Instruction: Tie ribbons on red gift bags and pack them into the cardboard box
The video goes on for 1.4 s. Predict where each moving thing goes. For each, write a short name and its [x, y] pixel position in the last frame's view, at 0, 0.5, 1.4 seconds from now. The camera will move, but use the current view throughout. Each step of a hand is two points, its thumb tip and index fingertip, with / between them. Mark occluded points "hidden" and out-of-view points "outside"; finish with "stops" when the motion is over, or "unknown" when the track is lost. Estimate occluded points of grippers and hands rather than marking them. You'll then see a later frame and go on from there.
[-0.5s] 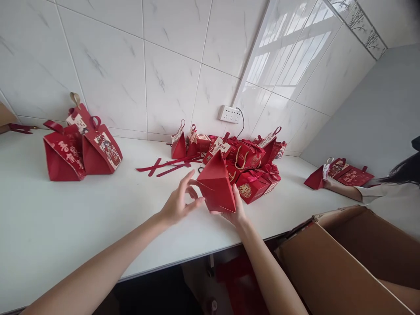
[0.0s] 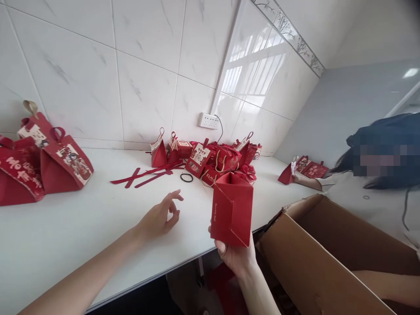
red gift bag with clear window: [232, 210] [265, 237] [332, 302]
left hand: [177, 208]/[181, 190] [217, 214]/[221, 200] [367, 222]/[343, 223]
right hand: [235, 212]/[220, 212] [283, 257]/[282, 231] [342, 307]/[325, 272]

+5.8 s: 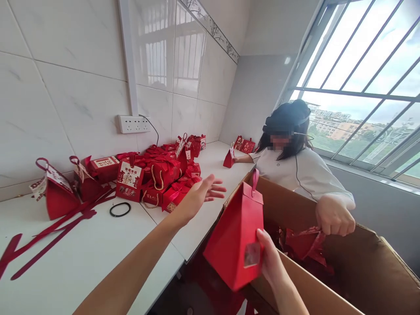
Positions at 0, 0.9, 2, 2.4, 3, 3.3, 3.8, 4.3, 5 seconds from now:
red gift bag with clear window: [238, 236] [306, 233] [306, 213] [290, 209] [300, 216] [295, 226] [290, 219] [280, 206] [285, 203]
left hand: [214, 172]/[223, 181] [288, 214]/[289, 208] [277, 240]/[271, 246] [277, 240]/[270, 248] [286, 241]/[272, 216] [290, 245]/[273, 225] [271, 217]/[270, 227] [260, 202]/[267, 208] [277, 242]/[269, 241]
right hand: [251, 226]/[242, 221] [321, 237]/[321, 233] [305, 210]/[299, 214] [309, 209]/[312, 214] [325, 207]/[324, 208] [316, 215]/[310, 211] [312, 213]/[312, 197] [298, 218]/[300, 201] [294, 208]/[306, 201]

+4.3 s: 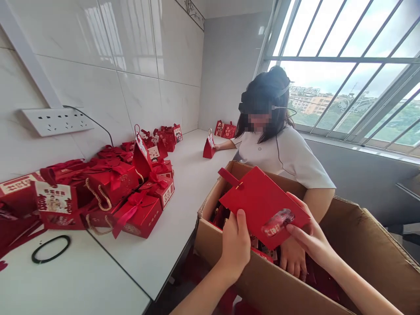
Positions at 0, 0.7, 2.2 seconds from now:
red gift bag with clear window: [264, 207] [269, 195] [270, 217]
left hand: [239, 209]/[249, 211] [264, 249]/[255, 249] [265, 248]/[255, 250]
right hand: [286, 220]/[285, 194] [279, 202]/[292, 189] [267, 210]/[277, 211]

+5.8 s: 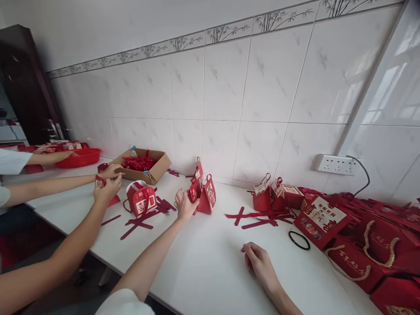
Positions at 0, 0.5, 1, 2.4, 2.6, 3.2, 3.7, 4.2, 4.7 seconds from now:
red gift bag with printed characters and ribbon loop: [194, 190] [210, 193] [266, 241] [268, 258] [269, 258] [270, 259] [266, 261] stops
left hand: [194, 195]/[186, 189] [200, 194]/[189, 185] [259, 234]/[257, 227] [270, 241]/[268, 247] [269, 239]/[267, 245] [273, 238]/[272, 240] [274, 240]/[278, 241] [274, 239]/[269, 243] [278, 243]/[276, 245]
right hand: [242, 244]/[242, 257] [248, 240]/[244, 252] [279, 223]/[284, 214] [275, 244]/[276, 245] [275, 243]/[274, 242] [278, 243]/[277, 247] [276, 247]/[277, 249] stops

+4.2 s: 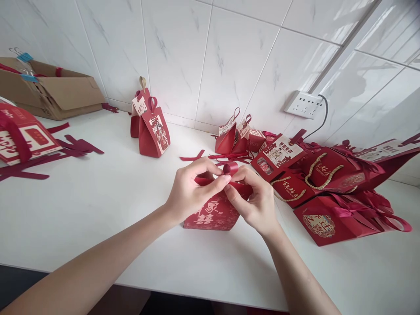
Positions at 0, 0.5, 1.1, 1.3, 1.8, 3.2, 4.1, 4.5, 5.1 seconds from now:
red gift bag with printed characters and ribbon loop: [213, 207] [214, 208] [214, 211] [214, 209] [212, 207] [212, 196] [208, 198] stops
left hand: [229, 176]/[221, 182] [233, 181]/[231, 183] [230, 182]/[227, 182] [228, 178]/[225, 181] [223, 183]/[221, 184] [218, 177]/[217, 182] [217, 178]/[219, 180] [218, 176]/[215, 180] [221, 181]/[219, 179]
right hand: [229, 185]/[231, 190] [231, 186]/[231, 189] [228, 186]/[230, 189] [230, 185]/[229, 188] [230, 186]/[237, 181] [226, 180]/[227, 184] [228, 181]/[223, 179] [228, 181]/[222, 180] [229, 180]/[227, 187]

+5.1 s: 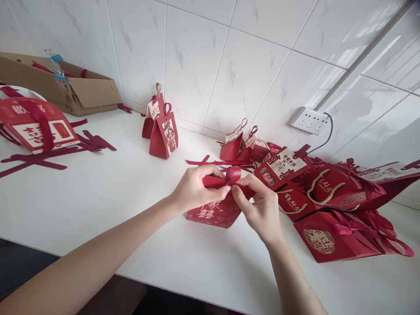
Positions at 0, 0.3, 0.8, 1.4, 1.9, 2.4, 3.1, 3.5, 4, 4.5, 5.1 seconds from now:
red gift bag with printed characters and ribbon loop: [216, 204] [215, 204] [214, 205] [215, 205] [214, 205] [215, 206] [216, 206] [216, 205] [215, 213] stops
left hand: [227, 186]/[225, 184] [227, 186]/[223, 187] [227, 187]/[221, 190] [226, 189]/[222, 191] [225, 189]/[221, 191] [225, 190]/[222, 191] [229, 188]/[225, 188] [229, 185]/[226, 188] [231, 181]/[225, 191] [234, 192]/[226, 195] [225, 194]/[226, 189]

